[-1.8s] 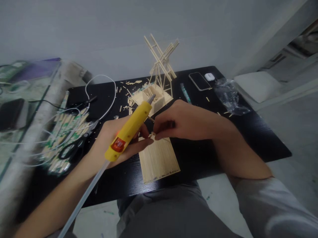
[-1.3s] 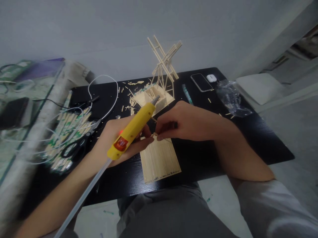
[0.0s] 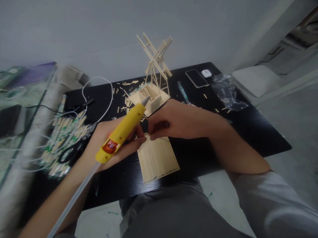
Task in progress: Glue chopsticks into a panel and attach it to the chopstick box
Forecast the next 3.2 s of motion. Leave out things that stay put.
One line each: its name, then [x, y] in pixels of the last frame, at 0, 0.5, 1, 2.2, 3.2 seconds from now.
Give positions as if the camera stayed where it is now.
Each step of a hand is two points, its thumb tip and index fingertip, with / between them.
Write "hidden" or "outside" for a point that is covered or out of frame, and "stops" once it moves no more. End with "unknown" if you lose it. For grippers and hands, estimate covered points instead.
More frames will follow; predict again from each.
right hand: [152, 137]/[153, 139] [151, 137]/[152, 138] [150, 137]/[150, 136] [148, 138]/[147, 136] [151, 136]/[150, 129]

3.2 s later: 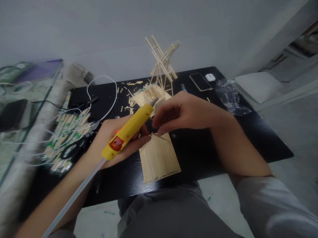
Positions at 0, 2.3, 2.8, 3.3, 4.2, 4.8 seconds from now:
yellow hot glue gun: [129, 130] [94, 123] [102, 123] [96, 94] [117, 119] [114, 118]
left hand: [150, 137]/[145, 137] [118, 131]/[104, 130] [124, 130]/[107, 130] [110, 106]/[98, 106] [115, 128]/[111, 119] [143, 137]/[140, 137]
right hand: [157, 135]/[156, 129] [154, 133]/[157, 133] [156, 114]/[162, 119] [156, 113]/[159, 117] [161, 103]/[170, 106] [156, 137]/[155, 133]

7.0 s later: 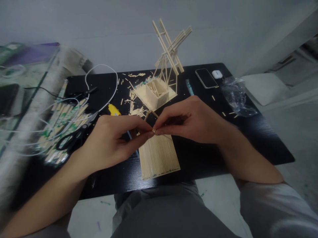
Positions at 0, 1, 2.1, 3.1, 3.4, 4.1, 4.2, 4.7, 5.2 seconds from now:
left hand: [151, 133]/[150, 134] [151, 133]/[150, 135] [151, 133]/[150, 135] [151, 134]/[150, 135] [143, 126]/[141, 126] [143, 118]/[143, 112] [143, 118]/[142, 112] [146, 117]/[146, 114] [147, 117]/[148, 116]
right hand: [155, 134]/[154, 133] [155, 133]/[154, 133] [155, 134]/[153, 132] [155, 133]/[155, 134] [155, 133]/[155, 136] [155, 135]/[155, 132] [154, 132]/[156, 129] [152, 117]/[149, 111] [148, 114]/[149, 114]

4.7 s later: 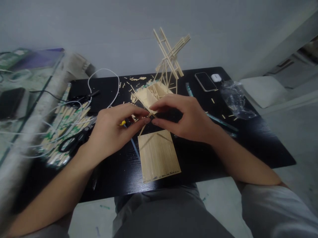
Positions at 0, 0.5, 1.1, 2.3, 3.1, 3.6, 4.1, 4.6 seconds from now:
left hand: [148, 119]/[147, 117] [148, 120]/[149, 118] [149, 120]/[148, 121] [102, 92]/[107, 100] [79, 97]/[85, 129] [39, 82]/[27, 51] [53, 77]/[50, 64] [51, 82]/[46, 76]
right hand: [153, 120]/[150, 114] [149, 117]/[150, 117] [149, 116]/[149, 117] [173, 95]/[176, 99] [168, 118]/[183, 126] [170, 120]/[189, 125] [172, 122]/[188, 123] [178, 123]/[190, 121]

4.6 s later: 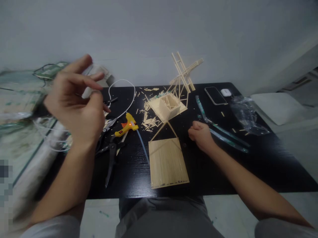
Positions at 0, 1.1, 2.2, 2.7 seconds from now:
wrapped pair of chopsticks: [123, 139] [123, 139] [124, 150] [121, 153]
left hand: [99, 92]/[99, 88] [113, 157]/[115, 156] [115, 164]/[111, 166] [106, 167]/[104, 164]
right hand: [188, 132]/[200, 131] [180, 127]/[182, 124] [182, 128]/[187, 120] [182, 127]/[188, 123]

